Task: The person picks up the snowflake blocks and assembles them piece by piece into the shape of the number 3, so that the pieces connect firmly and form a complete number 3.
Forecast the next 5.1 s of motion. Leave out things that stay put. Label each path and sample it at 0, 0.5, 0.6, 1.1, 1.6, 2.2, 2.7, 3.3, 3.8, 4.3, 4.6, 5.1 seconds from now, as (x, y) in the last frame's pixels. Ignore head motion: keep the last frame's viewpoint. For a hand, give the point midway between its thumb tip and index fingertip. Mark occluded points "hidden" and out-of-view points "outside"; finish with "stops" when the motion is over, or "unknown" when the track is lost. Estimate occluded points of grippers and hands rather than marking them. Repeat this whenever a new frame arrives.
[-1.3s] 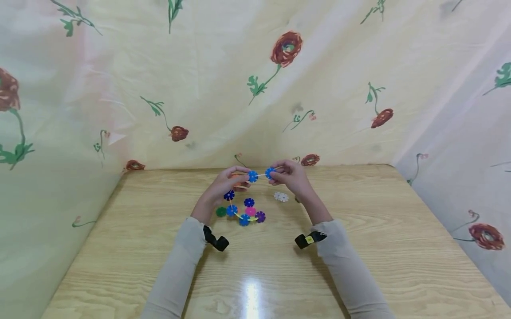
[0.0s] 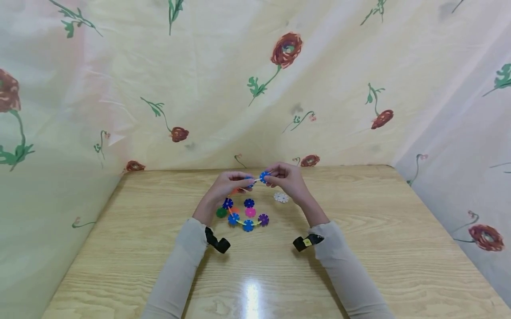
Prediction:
multicolored snowflake block chain: (228, 204) (228, 204) (228, 204) (226, 199) (227, 187) (242, 175) (239, 178) (243, 172) (242, 167) (243, 169) (243, 170) (246, 173)
light blue snowflake block: (264, 177) (263, 178) (263, 178) (263, 178) (269, 175) (273, 183) (265, 197) (255, 203) (246, 199) (246, 201) stops
pink snowflake block: (250, 213) (250, 213) (250, 213) (250, 213) (250, 213) (250, 213) (250, 213) (250, 213) (250, 213) (251, 215) (251, 215) (263, 219)
dark blue snowflake block: (249, 203) (249, 203) (249, 203) (249, 203) (249, 203) (249, 203) (249, 203) (249, 203) (249, 203) (249, 203) (252, 208) (258, 209)
left hand: (262, 179) (262, 180) (262, 180) (259, 179) (244, 163) (260, 182) (260, 186) (257, 185) (252, 180) (253, 181) (252, 183) (254, 187)
right hand: (273, 174) (272, 175) (272, 175) (271, 175) (277, 173) (282, 182) (274, 195) (269, 207) (259, 212) (260, 214) (259, 215) (270, 215)

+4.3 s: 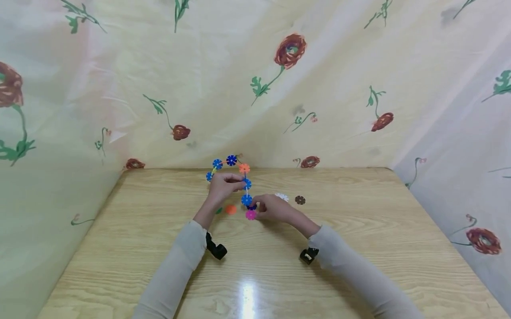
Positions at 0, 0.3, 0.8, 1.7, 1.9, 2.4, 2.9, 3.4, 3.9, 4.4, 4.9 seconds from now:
multicolored snowflake block chain: (244, 168) (244, 169) (246, 173) (253, 177) (255, 177) (259, 177) (260, 178) (261, 177) (259, 174) (248, 171) (246, 170)
light blue snowflake block: (247, 200) (245, 201) (246, 204) (252, 208) (253, 210) (256, 210) (256, 209) (256, 209) (254, 204) (248, 202) (245, 201)
pink snowflake block: (251, 214) (251, 214) (263, 219) (266, 186) (264, 187) (267, 187) (267, 187) (268, 188) (266, 183) (255, 180) (252, 179)
left hand: (254, 181) (253, 182) (255, 186) (261, 189) (262, 190) (267, 190) (267, 190) (267, 190) (265, 186) (257, 183) (254, 182)
right hand: (260, 214) (259, 215) (270, 215) (273, 186) (271, 186) (273, 187) (273, 186) (273, 188) (272, 183) (271, 198) (266, 208)

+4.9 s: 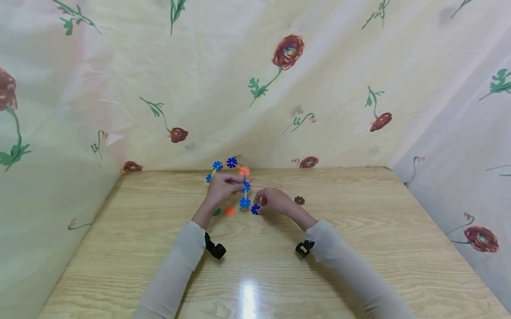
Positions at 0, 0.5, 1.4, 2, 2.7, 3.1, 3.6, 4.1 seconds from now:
multicolored snowflake block chain: (244, 172) (248, 174) (250, 175) (251, 175) (253, 177) (252, 178) (249, 180) (249, 182)
light blue snowflake block: (244, 203) (245, 205) (247, 207) (247, 206) (243, 207) (247, 209) (244, 212) (243, 214)
pink snowflake block: (251, 181) (252, 182) (256, 185) (256, 185) (255, 186) (256, 187) (254, 189) (254, 191)
dark blue snowflake block: (255, 210) (261, 205) (264, 181) (263, 181) (262, 185) (262, 184) (260, 186) (259, 189)
left hand: (252, 184) (256, 186) (258, 187) (258, 188) (258, 189) (258, 190) (256, 192) (255, 195)
right hand: (265, 210) (270, 203) (274, 179) (271, 179) (271, 182) (271, 182) (272, 183) (286, 193)

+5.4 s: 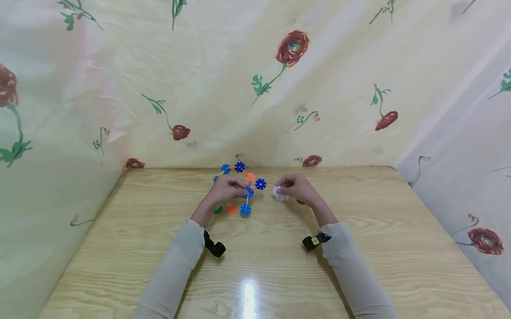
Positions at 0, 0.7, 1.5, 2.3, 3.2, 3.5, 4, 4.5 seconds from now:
multicolored snowflake block chain: (250, 178) (252, 179) (254, 179) (254, 178) (258, 190) (255, 193) (245, 205) (239, 203)
light blue snowflake block: (245, 210) (244, 211) (244, 210) (247, 210) (259, 222) (256, 226) (250, 233) (248, 230)
pink snowflake block: (255, 187) (257, 189) (257, 189) (258, 189) (264, 198) (261, 200) (251, 206) hidden
dark blue snowflake block: (260, 184) (263, 187) (264, 187) (265, 185) (270, 192) (266, 195) (257, 202) (251, 198)
white snowflake block: (277, 191) (276, 182) (274, 182) (273, 181) (276, 186) (273, 188) (262, 194) (254, 190)
left hand: (256, 191) (257, 191) (258, 191) (259, 190) (265, 200) (260, 190) (266, 197) (258, 194)
right hand: (285, 189) (281, 180) (279, 181) (278, 179) (282, 186) (278, 188) (269, 193) (270, 188)

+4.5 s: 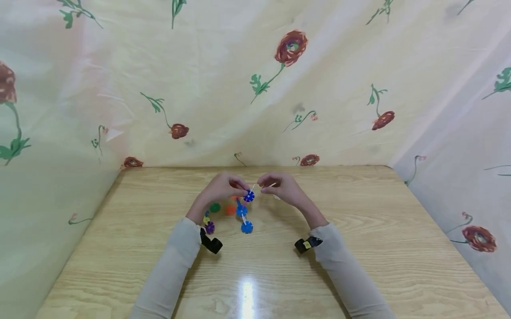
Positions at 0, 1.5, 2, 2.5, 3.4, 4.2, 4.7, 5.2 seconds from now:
white snowflake block: (277, 197) (278, 197) (276, 196) (262, 179) (258, 177) stops
right hand: (269, 186) (286, 198) (284, 196) (270, 176) (267, 174) stops

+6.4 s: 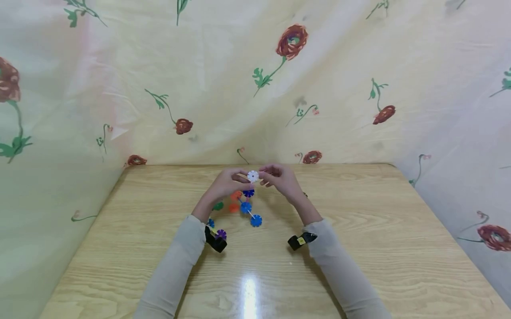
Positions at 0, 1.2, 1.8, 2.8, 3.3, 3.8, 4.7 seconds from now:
brown snowflake block: (305, 196) (298, 190) (266, 172) (258, 165) stops
left hand: (261, 181) (257, 172) (257, 172) (257, 170) (259, 175) stops
right hand: (268, 172) (307, 193) (276, 173) (269, 167) stops

